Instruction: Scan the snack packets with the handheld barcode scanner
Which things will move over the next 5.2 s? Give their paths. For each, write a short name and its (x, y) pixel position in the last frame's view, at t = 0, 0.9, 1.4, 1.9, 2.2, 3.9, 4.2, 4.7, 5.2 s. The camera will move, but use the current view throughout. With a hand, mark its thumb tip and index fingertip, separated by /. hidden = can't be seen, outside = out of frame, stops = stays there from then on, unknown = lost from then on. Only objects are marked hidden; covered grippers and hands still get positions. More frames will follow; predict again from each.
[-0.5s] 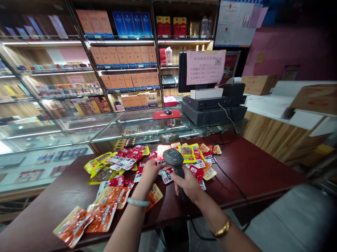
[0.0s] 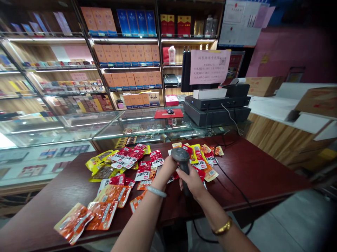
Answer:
handheld barcode scanner: (182, 162) (180, 164) (181, 162) (185, 162) (184, 163) (178, 165) (184, 164) (172, 175) (175, 173)
red and white snack packet: (176, 155) (196, 159) (196, 159) hidden hidden hidden hidden hidden hidden
red and white snack packet: (156, 158) (158, 150) (167, 151) hidden hidden hidden hidden hidden hidden
red and white snack packet: (143, 171) (143, 171) (143, 171) (143, 171) (143, 171) (168, 163) hidden hidden hidden
orange snack packet: (147, 180) (147, 180) (147, 180) (147, 180) (147, 180) (147, 180) (147, 180) (152, 175) (150, 160)
right hand: (176, 169)/(178, 166) (174, 172)/(176, 169) (174, 171)/(176, 169) (179, 170)/(181, 169) (177, 171)/(181, 171) (171, 174)/(175, 171) (178, 173)/(180, 170) (168, 185)/(170, 181) (171, 184)/(175, 181)

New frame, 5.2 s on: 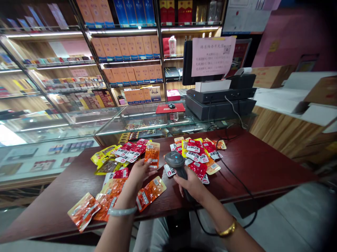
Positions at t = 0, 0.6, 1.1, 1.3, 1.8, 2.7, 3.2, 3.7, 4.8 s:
handheld barcode scanner: (177, 167) (179, 162) (192, 157) (191, 159) (172, 173) (172, 172) (173, 172) (187, 164) (171, 167)
orange snack packet: (152, 154) (166, 153) (193, 157) (202, 158) (230, 161) stops
orange snack packet: (151, 193) (151, 193) (151, 193) (151, 193) (154, 187) (156, 168) (164, 156) hidden (206, 146)
red and white snack packet: hidden hidden hidden hidden hidden (117, 175) (117, 175) (117, 175) (147, 155)
left hand: (153, 158)/(153, 160) (172, 161)/(168, 160) (195, 153)/(195, 152) (178, 158)/(176, 150) (151, 198)/(146, 188) (162, 170)/(156, 169) (165, 168)/(160, 164) unknown
right hand: (173, 177)/(177, 174) (172, 172)/(176, 168) (186, 166)/(189, 165) (185, 169)/(188, 168) (168, 185)/(171, 180) (166, 185)/(171, 180) (167, 184)/(172, 180) (180, 175)/(185, 176) (166, 179)/(170, 175)

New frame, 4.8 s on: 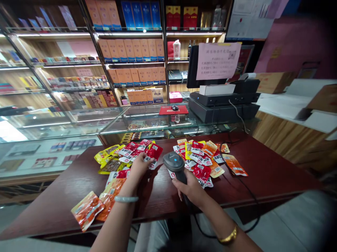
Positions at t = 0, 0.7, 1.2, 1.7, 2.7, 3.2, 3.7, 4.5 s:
handheld barcode scanner: (176, 168) (179, 166) (186, 164) (180, 169) (181, 166) (184, 164) (188, 164) (188, 165)
red and white snack packet: (153, 155) (163, 158) (198, 153) (200, 153) (200, 153) (200, 153) hidden hidden
red and white snack packet: (131, 152) (131, 152) (131, 152) (134, 152) (141, 152) (167, 156) hidden hidden
left hand: (153, 158)/(148, 158) (168, 164)/(161, 163) (187, 159)/(186, 157) (136, 152)/(127, 148) (146, 160)/(147, 154) (167, 165)/(166, 163) unknown
right hand: (171, 180)/(175, 176) (173, 177)/(177, 175) (179, 173)/(184, 173) (175, 180)/(179, 179) (176, 177)/(180, 175) (176, 174)/(181, 174) (181, 173)/(185, 173) (181, 175)/(185, 175)

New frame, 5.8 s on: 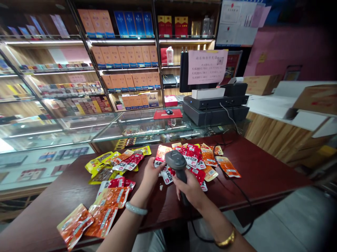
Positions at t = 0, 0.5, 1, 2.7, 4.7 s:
handheld barcode scanner: (178, 167) (187, 167) (192, 166) (178, 173) (191, 167)
yellow snack packet: (142, 150) (142, 150) (142, 150) (155, 162) (199, 153)
right hand: (171, 177)/(175, 176) (180, 177)/(185, 177) (184, 176)/(189, 177) (171, 184)/(176, 183) (183, 177)/(188, 177)

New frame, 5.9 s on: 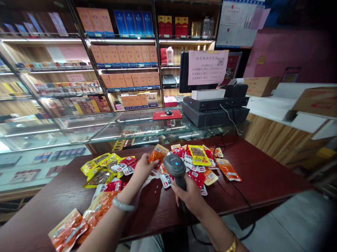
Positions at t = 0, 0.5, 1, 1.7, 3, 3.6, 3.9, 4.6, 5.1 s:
handheld barcode scanner: (177, 172) (174, 176) (182, 174) (163, 178) (179, 172) (164, 182) (165, 179) (170, 176) (169, 177)
small orange snack packet: (158, 154) (169, 154) (180, 153) (178, 151) (178, 151) hidden hidden hidden hidden
red and white snack packet: (130, 169) (130, 169) (130, 169) (130, 169) (130, 169) (138, 168) (145, 169) (166, 158) hidden
right hand: (169, 183)/(174, 182) (167, 189)/(172, 187) (173, 187)/(179, 187) (155, 193)/(162, 190) (170, 182)/(176, 183) (157, 196)/(163, 190) (156, 193)/(162, 188) (161, 189)/(167, 186) (161, 189)/(167, 186)

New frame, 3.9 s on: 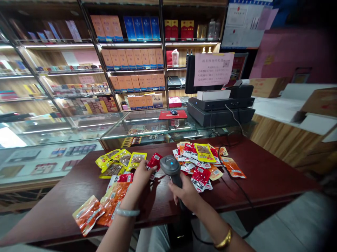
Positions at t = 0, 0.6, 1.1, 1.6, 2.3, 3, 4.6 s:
handheld barcode scanner: (173, 172) (178, 169) (177, 170) (166, 174) (177, 164) (183, 166) (174, 173)
red and white snack packet: (155, 162) (174, 153) hidden hidden hidden hidden hidden
yellow snack packet: (137, 160) (137, 160) (137, 160) (138, 162) (159, 155) hidden (185, 151)
yellow snack packet: (123, 157) (123, 157) (123, 157) (123, 157) (123, 157) (123, 157) (147, 159)
left hand: (155, 166)/(150, 165) (173, 161)/(168, 158) (157, 156)/(155, 154) (139, 166)/(130, 163) (159, 162)/(149, 164) unknown
right hand: (166, 183)/(171, 180) (170, 180)/(175, 178) (170, 180)/(175, 179) (160, 185)/(164, 181) (170, 174)/(175, 174) (175, 175)/(180, 175) (168, 185)/(173, 183)

